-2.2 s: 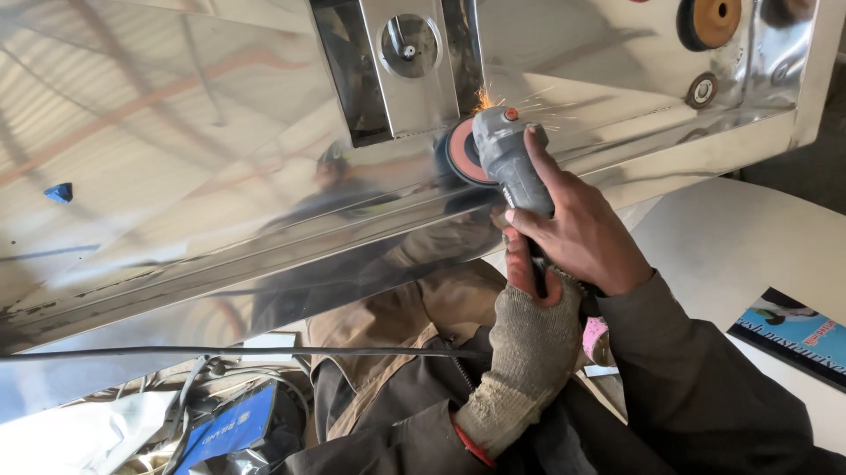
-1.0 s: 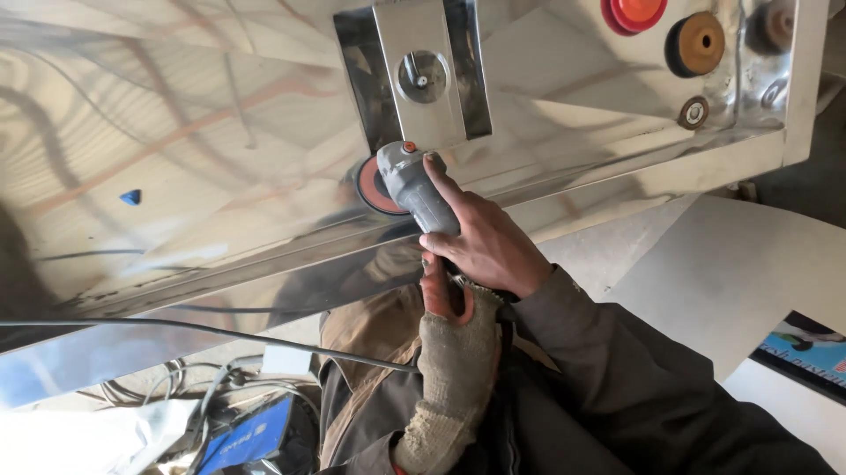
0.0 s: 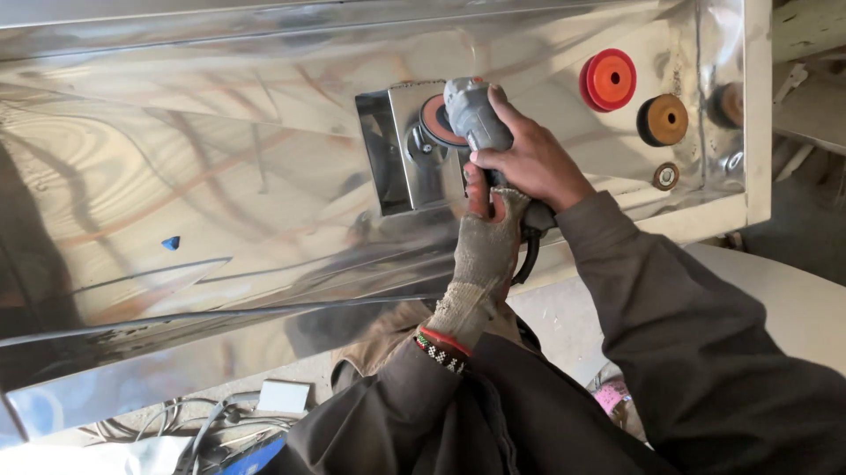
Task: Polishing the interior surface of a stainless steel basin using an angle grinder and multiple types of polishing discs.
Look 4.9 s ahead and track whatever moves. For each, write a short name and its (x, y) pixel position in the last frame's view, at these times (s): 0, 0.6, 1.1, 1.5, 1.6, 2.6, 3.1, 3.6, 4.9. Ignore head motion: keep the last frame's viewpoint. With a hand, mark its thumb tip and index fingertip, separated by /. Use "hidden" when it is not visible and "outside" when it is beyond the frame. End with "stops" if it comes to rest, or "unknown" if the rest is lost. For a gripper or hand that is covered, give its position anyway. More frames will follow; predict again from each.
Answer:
grey angle grinder: (494, 145) (445, 112) (439, 103) (479, 93) (476, 92) (444, 99) (484, 95) (423, 125) (358, 187)
blue flap disc with brown back: (448, 120) (399, 102) (391, 94) (430, 84) (428, 82) (397, 90) (434, 83) (365, 96) (360, 78)
left hand: (502, 196)/(471, 168) (457, 151)/(427, 134) (463, 128)/(426, 119) (465, 116)/(476, 104) (455, 114)/(484, 95) (465, 127)/(431, 123) (485, 124)/(468, 114) (421, 171)/(407, 165) (388, 223)/(370, 204)
right hand: (472, 162)/(493, 91) (431, 128)/(434, 55) (426, 118)/(430, 45) (456, 102)/(467, 35) (455, 102)/(465, 34) (432, 114)/(434, 42) (462, 105)/(471, 39) (401, 131)/(420, 56) (335, 312)/(389, 225)

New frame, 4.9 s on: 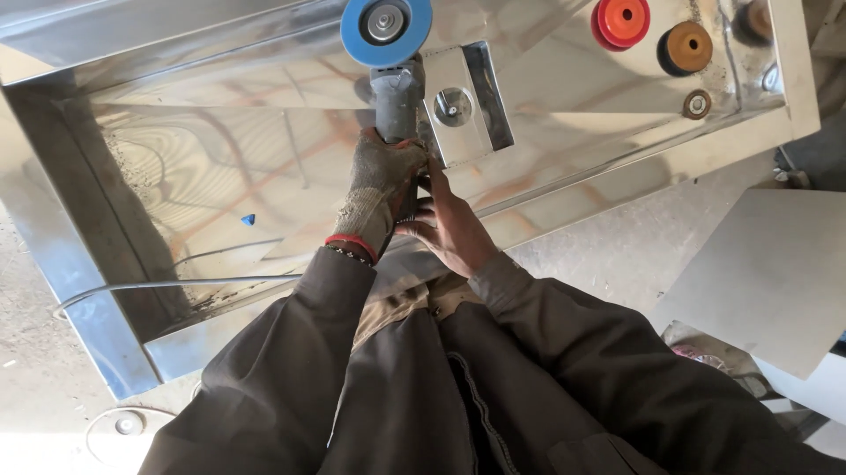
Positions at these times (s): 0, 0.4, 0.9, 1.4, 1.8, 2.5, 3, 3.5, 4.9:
grey angle grinder: (395, 121) (384, 156) (382, 194) (411, 209) (428, 211) (431, 223) (422, 231) (422, 257) (431, 310)
blue flap disc with brown back: (386, 22) (365, 63) (361, 110) (406, 127) (436, 99) (430, 70) (441, 78) (437, 106) (469, 147)
metal lock nut: (385, 21) (364, 62) (359, 109) (406, 126) (437, 97) (430, 68) (441, 76) (437, 104) (475, 145)
left hand: (424, 153)/(407, 143) (407, 171)/(390, 172) (405, 214)/(387, 213) (439, 232)/(399, 227) (461, 232)/(416, 194) (424, 162)/(420, 119) (431, 146)/(439, 122) (425, 165)/(435, 145) (391, 303)/(441, 173)
right hand: (390, 228)/(426, 148) (407, 250)/(425, 186) (405, 231)/(398, 215) (396, 203)/(400, 196) (416, 192)/(415, 173) (430, 216)/(408, 184) (443, 241)/(423, 180) (596, 155)/(591, 114) (509, 137)/(481, 102)

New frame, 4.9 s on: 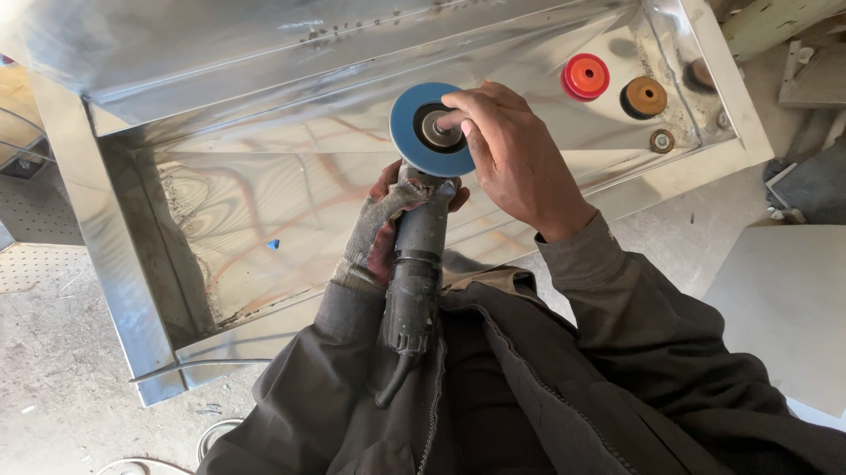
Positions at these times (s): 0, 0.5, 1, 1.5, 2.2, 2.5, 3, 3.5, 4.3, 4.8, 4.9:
grey angle grinder: (418, 251) (417, 252) (416, 257) (415, 259) (419, 264) (394, 240) (377, 236) (384, 238) (468, 197) (518, 159) (516, 152)
blue flap disc with brown back: (438, 129) (437, 131) (434, 144) (434, 143) (402, 143) (395, 111) (395, 118) (406, 120) (496, 102) (565, 137) (569, 167)
metal lock nut: (442, 128) (440, 131) (439, 137) (438, 143) (406, 120) (391, 109) (394, 115) (408, 119) (550, 84) (597, 164) (598, 160)
left hand: (386, 230)/(424, 158) (386, 229)/(417, 157) (385, 231)/(414, 160) (383, 232)/(412, 166) (376, 224)/(398, 167) (355, 207)/(390, 145) (334, 219)/(372, 139) (340, 217)/(383, 143) (447, 166)/(483, 126) (510, 118)/(532, 105) (514, 94)/(546, 93)
right hand: (465, 123)/(445, 101) (474, 108)/(451, 86) (399, 117)/(384, 109) (391, 96)/(390, 67) (377, 177)/(360, 138) (465, 126)/(427, 68) (422, 103)/(392, 91) (448, 101)/(408, 104) (553, 66)/(531, 63) (583, 129)/(583, 139) (583, 151)/(587, 157)

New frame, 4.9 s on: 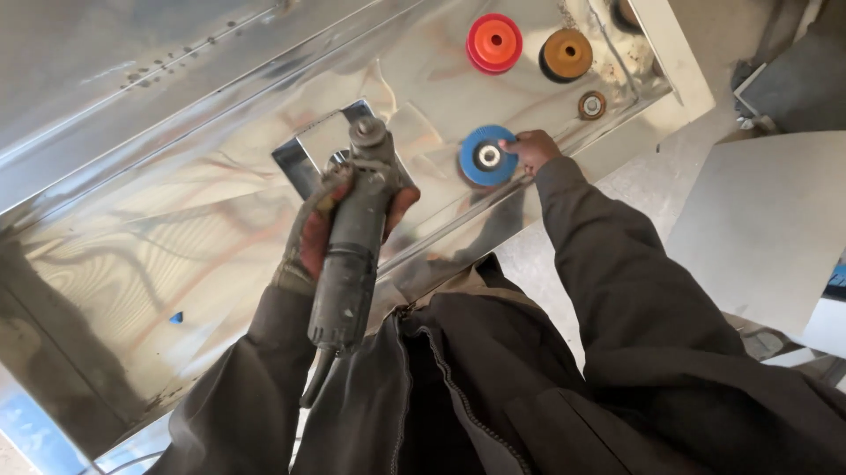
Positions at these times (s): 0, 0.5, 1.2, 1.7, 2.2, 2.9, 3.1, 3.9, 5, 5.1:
grey angle grinder: (353, 240) (404, 155) (375, 215) (301, 330) (266, 385) (239, 421) (237, 421) (237, 407) (191, 416) (214, 396)
red polishing disc: (494, 42) (495, 36) (415, 51) (315, 177) (269, 247) (228, 288) (229, 288) (229, 272) (173, 278) (202, 256)
metal lock nut: (504, 163) (496, 152) (474, 124) (414, 220) (413, 237) (249, 261) (256, 264) (247, 255) (210, 248) (214, 246)
left hand: (330, 174)/(380, 153) (389, 89)/(455, 93) (341, 175)/(364, 123) (277, 254)/(300, 216) (225, 332)/(261, 274) (205, 353)/(242, 329) (202, 356)/(241, 323) (197, 353)/(240, 287) (108, 402)/(211, 285) (165, 327)/(216, 275)
right hand: (498, 139)/(506, 142) (502, 73)/(502, 37) (438, 100)/(426, 75) (372, 195)/(353, 164) (378, 210)/(373, 189) (244, 270)/(247, 266) (264, 262)/(239, 262) (251, 243)/(227, 241) (230, 229)/(196, 223) (235, 222)/(209, 218)

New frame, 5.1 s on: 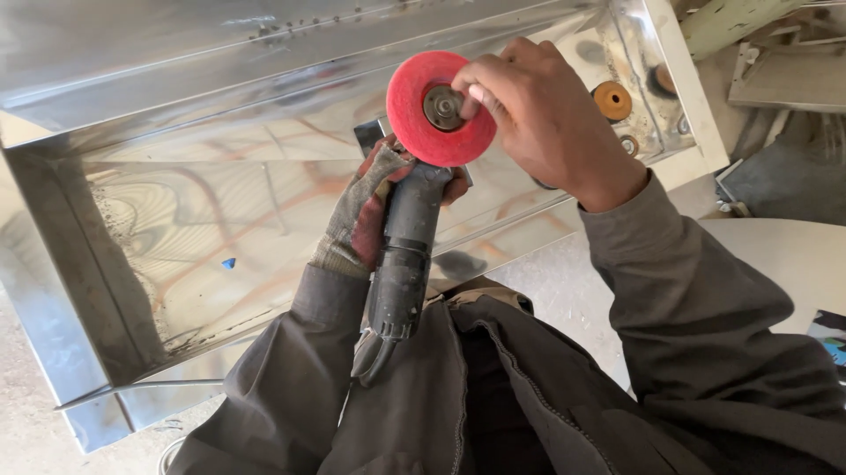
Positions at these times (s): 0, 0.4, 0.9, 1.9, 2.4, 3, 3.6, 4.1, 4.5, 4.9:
grey angle grinder: (408, 237) (391, 215) (386, 221) (457, 189) (501, 135) (541, 121) (481, 140) (443, 131) (417, 122) (424, 114)
red polishing disc: (442, 108) (409, 83) (411, 91) (450, 58) (503, 22) (522, 39) (444, 116) (407, 114) (382, 110) (389, 105)
metal lock nut: (444, 107) (414, 80) (414, 88) hidden hidden hidden hidden hidden hidden hidden
left hand: (410, 153)/(436, 133) (376, 148)/(402, 127) (389, 142)/(408, 138) (458, 110)/(451, 106) (487, 80)/(491, 54) (531, 207)/(520, 196) (510, 202)/(499, 195) (457, 136)/(427, 119) (436, 121)/(406, 108) (441, 111)/(416, 96)
right hand: (476, 86)/(454, 80) (429, 114)/(434, 80) (414, 74)/(426, 32) (441, 64)/(435, 50) (528, 117)/(474, 138) (541, 94)/(518, 103) (456, 145)/(475, 126) (423, 124)/(438, 77) (399, 121)/(410, 72) (406, 112)/(416, 65)

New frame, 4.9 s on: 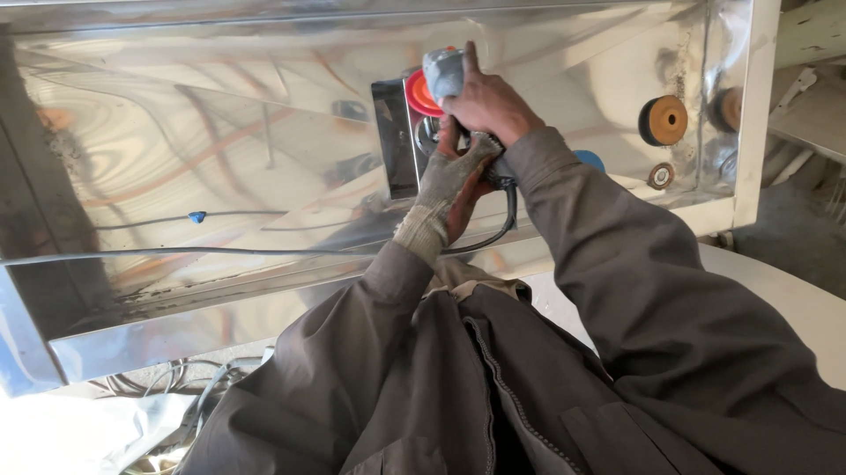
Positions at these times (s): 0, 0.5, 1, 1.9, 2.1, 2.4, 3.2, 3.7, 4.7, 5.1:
grey angle grinder: (468, 116) (488, 107) (444, 110) (483, 113) (479, 112) (431, 115) (452, 121) (459, 125) (483, 81) (474, 79)
red polishing disc: (428, 92) (450, 88) (405, 89) (448, 87) (447, 85) (402, 85) (419, 85) (425, 91) (427, 84) (422, 84)
left hand: (494, 135)/(465, 96) (513, 132)/(480, 89) (479, 138)/(437, 94) (506, 146)/(479, 99) (504, 148)/(471, 100) (464, 152)/(444, 110) (483, 153)/(460, 112) (487, 153)/(459, 110) (506, 66)/(484, 63) (496, 65)/(473, 57)
right hand: (445, 103)/(473, 42) (465, 98)/(492, 37) (425, 102)/(449, 38) (459, 101)/(491, 46) (457, 101)/(492, 46) (414, 105)/(442, 45) (429, 108)/(465, 57) (439, 110)/(476, 59) (449, 73)/(468, 16) (442, 69)/(459, 7)

